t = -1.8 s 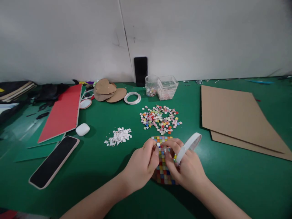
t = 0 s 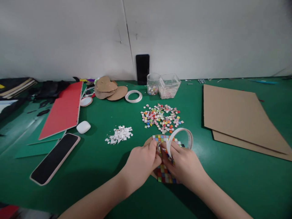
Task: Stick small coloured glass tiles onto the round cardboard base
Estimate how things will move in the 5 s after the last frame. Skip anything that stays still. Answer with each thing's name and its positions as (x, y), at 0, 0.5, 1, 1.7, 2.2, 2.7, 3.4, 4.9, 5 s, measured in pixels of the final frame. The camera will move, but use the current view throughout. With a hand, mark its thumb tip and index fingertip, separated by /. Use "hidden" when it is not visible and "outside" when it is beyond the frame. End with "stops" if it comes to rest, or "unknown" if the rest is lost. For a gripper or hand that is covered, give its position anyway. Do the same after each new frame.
small glass tile: (159, 145) (159, 144) (158, 144) (159, 145) (160, 147) (160, 147) (161, 147) (150, 141) (154, 145)
left hand: (154, 154)/(156, 146) (155, 152)/(155, 148) (156, 152)/(156, 146) (160, 149)/(159, 147) (158, 146)/(160, 151) (159, 145)/(161, 152) (160, 145)/(162, 153) (152, 136)/(144, 151) (155, 141)/(149, 155)

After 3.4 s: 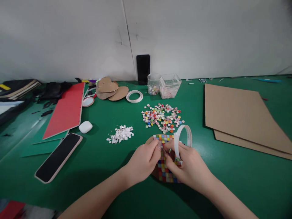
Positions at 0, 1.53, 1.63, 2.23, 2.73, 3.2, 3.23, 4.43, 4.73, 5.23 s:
white double-sided tape roll: (183, 142) hidden hidden (157, 119) (159, 120) (158, 121) (158, 120) (157, 122) (162, 120) (189, 106)
small glass tile: (162, 146) (150, 140) (154, 144) hidden hidden hidden hidden hidden hidden hidden
left hand: (160, 145)/(162, 152) (153, 135)/(145, 150) (156, 140)/(149, 154) (154, 160)/(153, 171) (152, 162)/(155, 168) (151, 165)/(154, 164) (151, 164)/(154, 165) (149, 162)/(151, 167) (149, 159)/(148, 167) (146, 125)/(144, 131)

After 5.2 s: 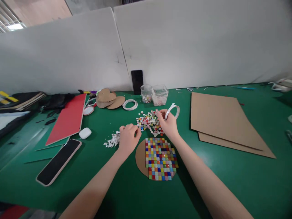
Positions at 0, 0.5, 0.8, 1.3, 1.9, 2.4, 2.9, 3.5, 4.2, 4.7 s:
white double-sided tape roll: (172, 112) (176, 114) (177, 114) (177, 114) (177, 114) (177, 114) (177, 115) (153, 120) (158, 115) (158, 117)
left hand: (138, 129)/(137, 135) (143, 132)/(144, 127) (145, 129)/(144, 130) (145, 132)/(143, 130) (147, 132)/(145, 131) (144, 132)/(143, 128) (145, 131)/(143, 133) (139, 125)/(140, 125) (137, 123)/(138, 122) (139, 126)/(140, 124)
right hand: (158, 112)/(158, 116) (163, 114)/(162, 114) (165, 113)/(164, 113) (166, 114)/(164, 114) (166, 114)/(164, 114) (166, 114)/(165, 114) (165, 114)/(164, 114) (142, 123)/(148, 131) (146, 120)/(148, 121) (152, 119)/(153, 123)

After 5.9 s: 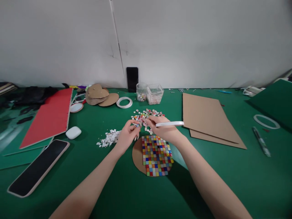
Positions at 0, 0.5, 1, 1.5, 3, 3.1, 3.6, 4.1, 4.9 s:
white double-sided tape roll: (170, 124) (162, 130) (160, 133) (171, 126) (159, 132) (160, 133) (158, 138) (159, 146) (179, 159)
small glass tile: (138, 125) (137, 125) (136, 122) (141, 121) (137, 124) (138, 124) (137, 124) (139, 127) (157, 139)
left hand: (140, 127)/(139, 125) (137, 127)/(138, 123) (136, 122)/(135, 122) (142, 124)/(139, 128) (137, 127)/(136, 135) (137, 127)/(136, 135) (135, 126)/(135, 134) (137, 129)/(135, 138) (155, 143)/(154, 151)
right hand: (146, 120)/(148, 127) (138, 125)/(140, 133) (138, 123)/(141, 131) (148, 113)/(151, 123) (137, 123)/(138, 133) (137, 124)/(138, 133) (137, 126)/(133, 132) (138, 131)/(135, 138) (157, 141)/(151, 150)

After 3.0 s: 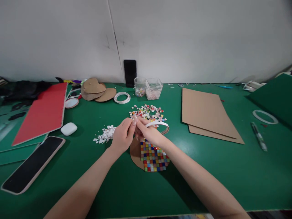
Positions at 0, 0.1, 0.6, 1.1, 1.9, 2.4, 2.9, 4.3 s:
white double-sided tape roll: (157, 128) (158, 128) (156, 134) (157, 143) (177, 155) (178, 161) stops
small glass tile: (135, 120) (135, 120) (134, 120) (136, 123) (155, 135) (155, 138) stops
left hand: (134, 123)/(133, 131) (134, 123)/(133, 131) (132, 122)/(132, 130) (134, 125)/(132, 134) (153, 139)/(152, 147) (152, 142)/(153, 150) (151, 144)/(151, 153) (152, 141)/(153, 150)
right hand: (135, 119)/(136, 129) (134, 120)/(136, 129) (135, 122)/(130, 128) (136, 127)/(132, 134) (155, 137)/(149, 146) (156, 146)/(151, 136) (153, 151)/(149, 142) (155, 151)/(153, 139)

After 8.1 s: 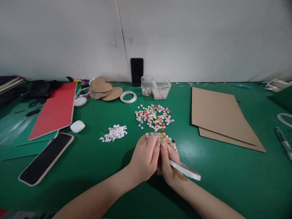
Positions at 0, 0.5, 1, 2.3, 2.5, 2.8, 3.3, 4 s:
right hand: (162, 150)/(157, 140) (160, 147)/(157, 155) (163, 147)/(153, 147) (160, 142)/(155, 150) (158, 143)/(156, 153) (158, 143)/(157, 152) (159, 141)/(156, 151) (162, 140)/(159, 149)

